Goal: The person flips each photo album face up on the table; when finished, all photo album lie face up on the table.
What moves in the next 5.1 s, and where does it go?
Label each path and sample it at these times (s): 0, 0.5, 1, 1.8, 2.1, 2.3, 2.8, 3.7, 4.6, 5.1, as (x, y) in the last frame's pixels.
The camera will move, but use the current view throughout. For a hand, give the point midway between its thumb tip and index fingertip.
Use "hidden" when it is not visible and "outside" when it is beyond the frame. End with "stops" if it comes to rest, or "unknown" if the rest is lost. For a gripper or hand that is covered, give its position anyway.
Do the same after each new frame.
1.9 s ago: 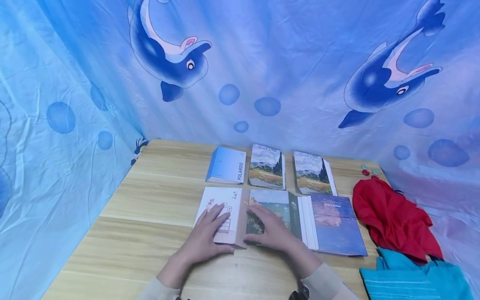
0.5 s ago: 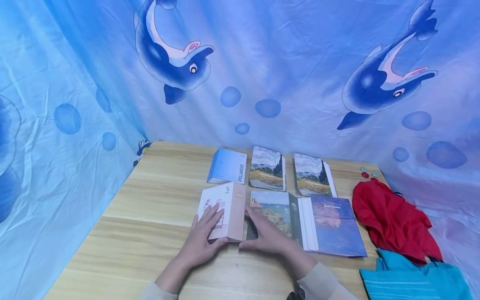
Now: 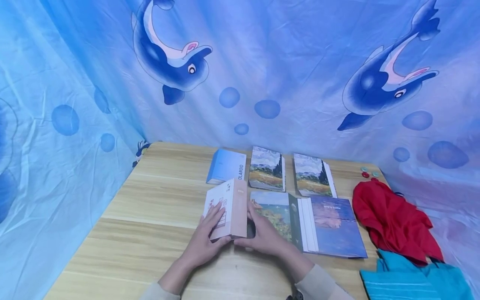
white and pink illustrated photo album: (227, 210) (232, 206) (236, 205) (227, 203) (224, 204) (221, 205) (218, 205) stops
left hand: (224, 225) (226, 223) (223, 222) (218, 222) (213, 217) (212, 218) (204, 219) (197, 222) (199, 220) (196, 212)
right hand: (236, 220) (233, 216) (230, 217) (226, 221) (226, 223) (224, 225) (222, 227) (226, 228) (227, 225) (242, 218)

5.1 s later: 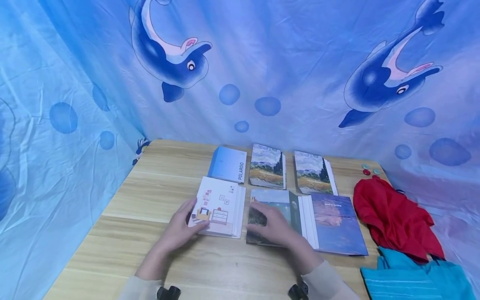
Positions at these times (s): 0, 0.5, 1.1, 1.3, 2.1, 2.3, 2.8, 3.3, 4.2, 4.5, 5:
left hand: (197, 210) (209, 208) (233, 211) (242, 215) (272, 232) (273, 232) (276, 235) (278, 235) (271, 232) stops
right hand: (243, 217) (267, 213) (291, 212) (295, 214) (294, 228) (294, 229) (288, 236) (287, 236) (287, 229) (285, 233) (282, 231)

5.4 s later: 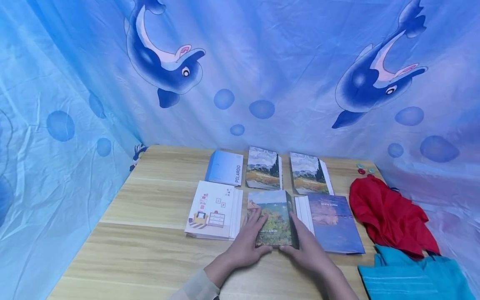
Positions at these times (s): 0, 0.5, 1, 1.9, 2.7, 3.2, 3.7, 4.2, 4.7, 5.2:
green garden painting photo album: (271, 218) (275, 216) (278, 214) (281, 210) (276, 206) (262, 206) (261, 208) (263, 210) stops
left hand: (266, 233) (266, 232) (268, 228) (273, 226) (269, 219) (256, 218) (249, 220) (249, 221) stops
right hand: (282, 230) (284, 229) (283, 225) (282, 220) (275, 221) (264, 226) (265, 228) (266, 228) (271, 226) (270, 228)

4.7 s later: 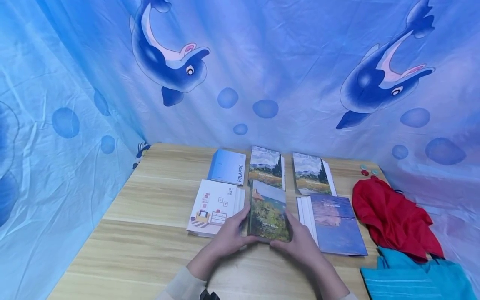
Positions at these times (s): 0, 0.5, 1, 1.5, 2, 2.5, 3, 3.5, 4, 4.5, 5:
left hand: (250, 222) (248, 222) (250, 223) (252, 221) (258, 219) (273, 223) (292, 235) (308, 240) (323, 247) stops
right hand: (274, 227) (272, 228) (272, 229) (275, 228) (291, 226) (313, 228) (325, 233) (339, 237) (341, 241) (345, 238) (347, 237)

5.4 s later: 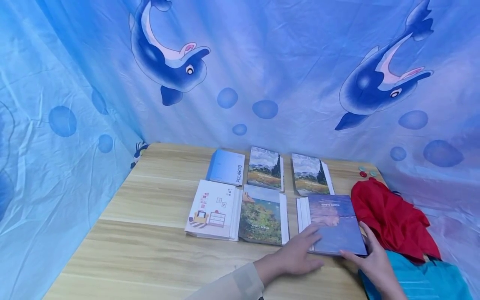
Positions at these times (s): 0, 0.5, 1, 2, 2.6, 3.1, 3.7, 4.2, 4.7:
purple sunset painting photo album: (331, 225) (334, 221) (336, 222) (326, 215) (321, 214) (320, 213) (313, 215) (315, 221) (321, 223)
left hand: (321, 249) (322, 246) (327, 249) (320, 239) (318, 228) (315, 227) (309, 222) (306, 227) (310, 232)
right hand: (350, 235) (356, 227) (369, 227) (339, 218) (331, 219) (328, 219) (323, 226) (324, 231) (324, 237)

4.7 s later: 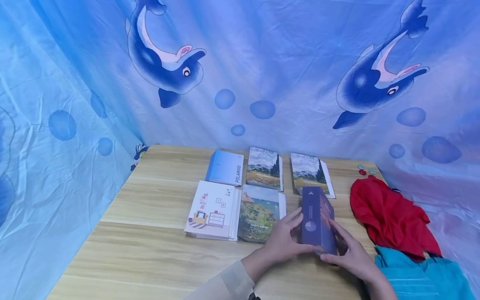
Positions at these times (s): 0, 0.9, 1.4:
left hand: (308, 231) (312, 244) (312, 241)

